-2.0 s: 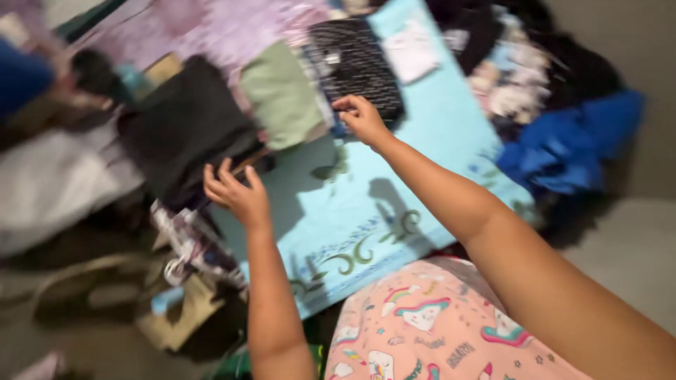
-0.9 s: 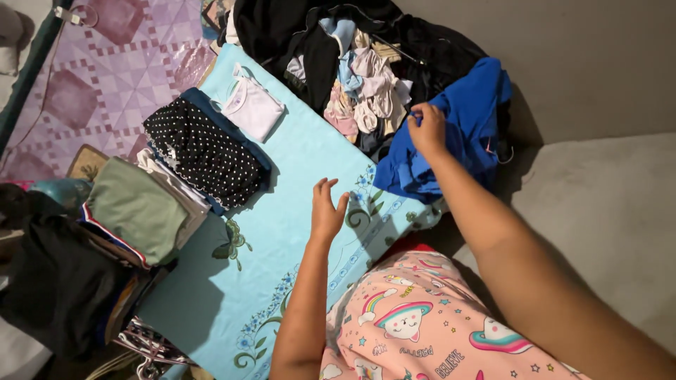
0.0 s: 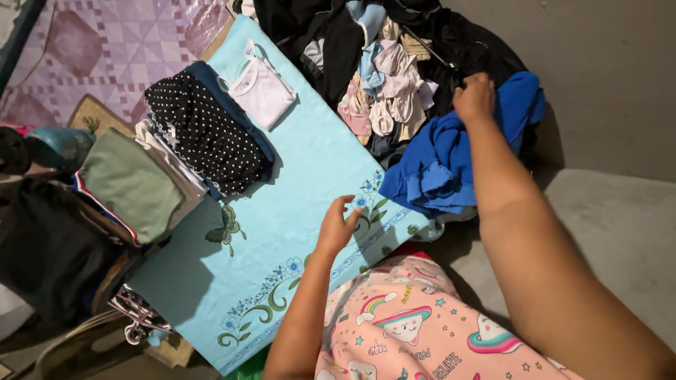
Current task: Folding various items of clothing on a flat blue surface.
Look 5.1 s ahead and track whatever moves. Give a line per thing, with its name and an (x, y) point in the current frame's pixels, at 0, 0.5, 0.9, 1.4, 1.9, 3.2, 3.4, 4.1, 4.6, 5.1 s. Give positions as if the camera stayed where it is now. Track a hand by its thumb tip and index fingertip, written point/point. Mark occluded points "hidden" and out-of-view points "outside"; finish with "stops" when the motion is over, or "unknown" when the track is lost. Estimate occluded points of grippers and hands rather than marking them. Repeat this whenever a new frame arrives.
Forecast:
black garment with pink trim: (475, 58) (475, 52) (479, 53) (584, 100) (241, 282) outside outside (203, 379) outside outside
left hand: (360, 210)/(352, 197) (367, 201)/(359, 189) (366, 205)/(359, 194) (372, 174)/(371, 165) (303, 203)/(291, 208) (273, 294)/(270, 282) (258, 310)/(210, 268) (253, 267)/(260, 253) (292, 303)/(308, 278) (240, 298)/(223, 279)
right hand: (457, 88)/(463, 80) (461, 92)/(467, 79) (454, 83)/(463, 69) (461, 51)/(459, 47) (326, 262)/(314, 262) (264, 270)/(256, 271) (301, 268)/(280, 263) (296, 209)/(292, 210) (278, 241)/(266, 238) (291, 196)/(272, 207)

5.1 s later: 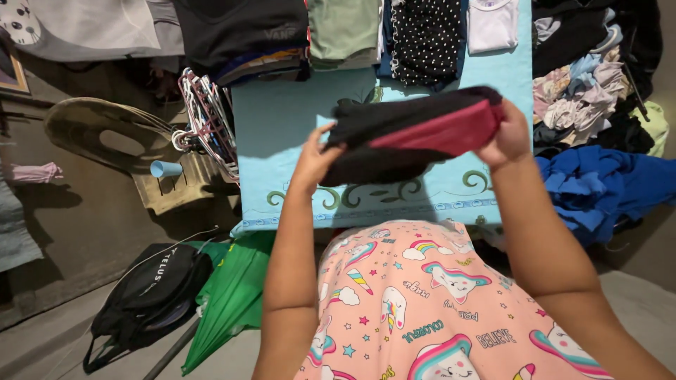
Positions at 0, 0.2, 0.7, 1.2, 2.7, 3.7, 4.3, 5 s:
black garment with pink trim: (407, 137) (404, 133) (395, 144) (399, 127) (373, 160) (381, 161) (388, 99) (389, 150)
left hand: (344, 147)/(335, 124) (328, 130)/(327, 120) (370, 134)/(368, 128) (332, 165)/(333, 163) (302, 193)/(295, 194) (331, 175)/(327, 176) (313, 99)/(298, 89) (346, 205)/(335, 198)
right hand: (492, 94)/(466, 91) (483, 93)/(476, 89) (394, 142)/(389, 127) (462, 82)/(462, 70) (418, 203)/(424, 197) (417, 169)/(413, 178) (471, 92)/(490, 67) (442, 191)/(444, 184)

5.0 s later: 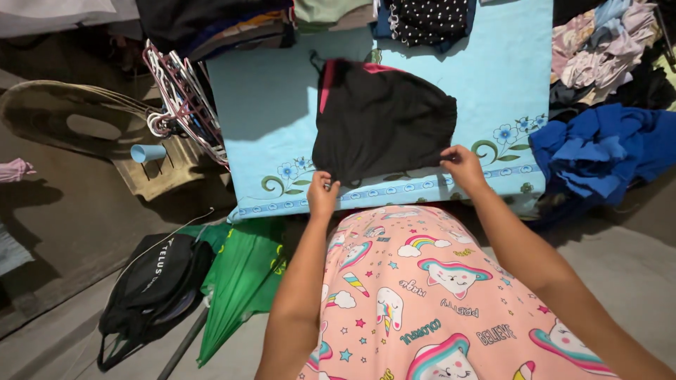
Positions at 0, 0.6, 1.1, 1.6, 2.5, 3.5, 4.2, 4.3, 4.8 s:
black garment with pink trim: (382, 121) (382, 130) (392, 142) (388, 137) (377, 140) (372, 142) (382, 87) (378, 73) (384, 152)
left hand: (339, 183)/(327, 176) (329, 166)/(313, 171) (342, 95)/(342, 78) (322, 88)/(319, 85) (321, 177)/(310, 175) (377, 187)/(380, 190) (330, 119)/(338, 121) (327, 108)/(331, 105) (350, 181)/(343, 177)
right hand: (441, 163)/(443, 156) (445, 146)/(456, 139) (442, 126)/(443, 108) (459, 124)/(466, 123) (440, 115)/(443, 113) (382, 96)/(383, 80) (430, 29)/(439, 23) (446, 29)/(454, 23) (434, 166)/(437, 161)

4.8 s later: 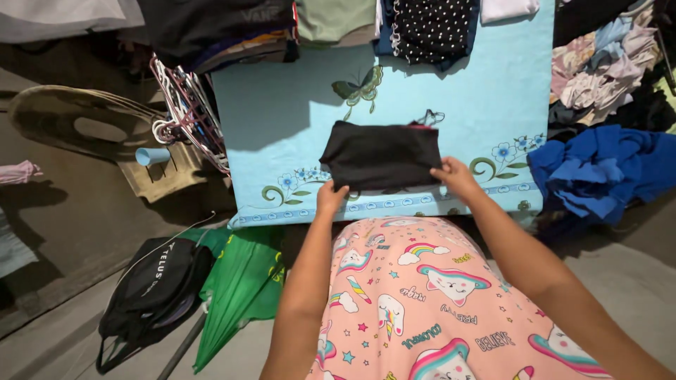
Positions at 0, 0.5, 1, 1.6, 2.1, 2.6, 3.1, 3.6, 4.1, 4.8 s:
black garment with pink trim: (382, 156) (383, 160) (377, 148) (369, 149) (369, 159) (420, 105) outside (441, 0) (439, 4) outside
left hand: (348, 184)/(341, 180) (337, 149)/(336, 148) (354, 146)/(343, 129) (341, 161)/(322, 158) (382, 176)/(386, 181) (403, 96)/(388, 71) (403, 43)/(382, 27) (397, 41)/(388, 31) outside (479, 121)/(485, 88)
right hand: (432, 171)/(434, 166) (427, 135)/(426, 132) (405, 134)/(406, 117) (393, 134)/(398, 113) (391, 165)/(394, 152) (451, 84)/(446, 64) (459, 29)/(479, 18) (453, 47)/(463, 21) (460, 43)/(468, 20) (557, 110)/(568, 103)

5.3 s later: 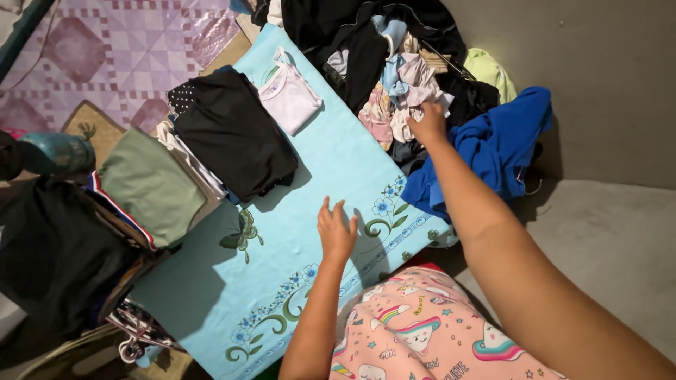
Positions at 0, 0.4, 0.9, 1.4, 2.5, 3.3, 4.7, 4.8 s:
bunch of pale pink and beige clothes: (417, 97) (413, 102) (428, 87) (421, 86) stops
dark blue-gray shorts with black waistband: (408, 154) (408, 154) (408, 154) (413, 125) (249, 286) (270, 323) (249, 282) (244, 287)
left hand: (354, 219)/(342, 201) (360, 217)/(349, 200) (359, 218)/(348, 201) (357, 220)/(347, 204) (248, 285)/(257, 292) (249, 303)/(249, 290) (293, 302)/(302, 283) (282, 291)/(287, 273)
right hand: (406, 119)/(421, 103) (419, 111)/(427, 100) (446, 100)/(453, 88) (435, 102)/(445, 91) (271, 303)/(263, 259) (264, 293)/(255, 284) (280, 279)/(265, 265) (271, 284)/(253, 273)

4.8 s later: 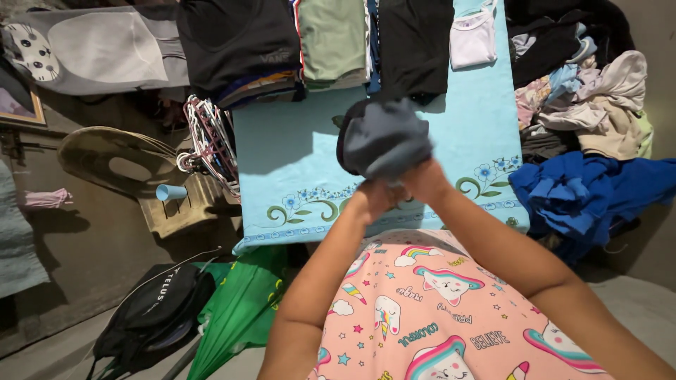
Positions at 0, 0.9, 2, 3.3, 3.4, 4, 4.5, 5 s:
dark blue-gray shorts with black waistband: (386, 139) (373, 152) (347, 136) (383, 161) (398, 173) (376, 185) (365, 148) (369, 118)
left hand: (393, 174)/(400, 167) (373, 153)/(370, 152) (318, 124)/(324, 119) (389, 163)/(392, 154) (396, 173)/(397, 163) (379, 178)/(367, 164) (319, 148)/(292, 132) (309, 126)/(295, 113)
right hand: (412, 151)/(398, 135) (409, 162)/(397, 160) (449, 133)/(452, 130) (411, 116)/(408, 101) (414, 117)/(399, 109) (402, 165)/(382, 144) (420, 131)/(436, 115) (430, 102)/(437, 86)

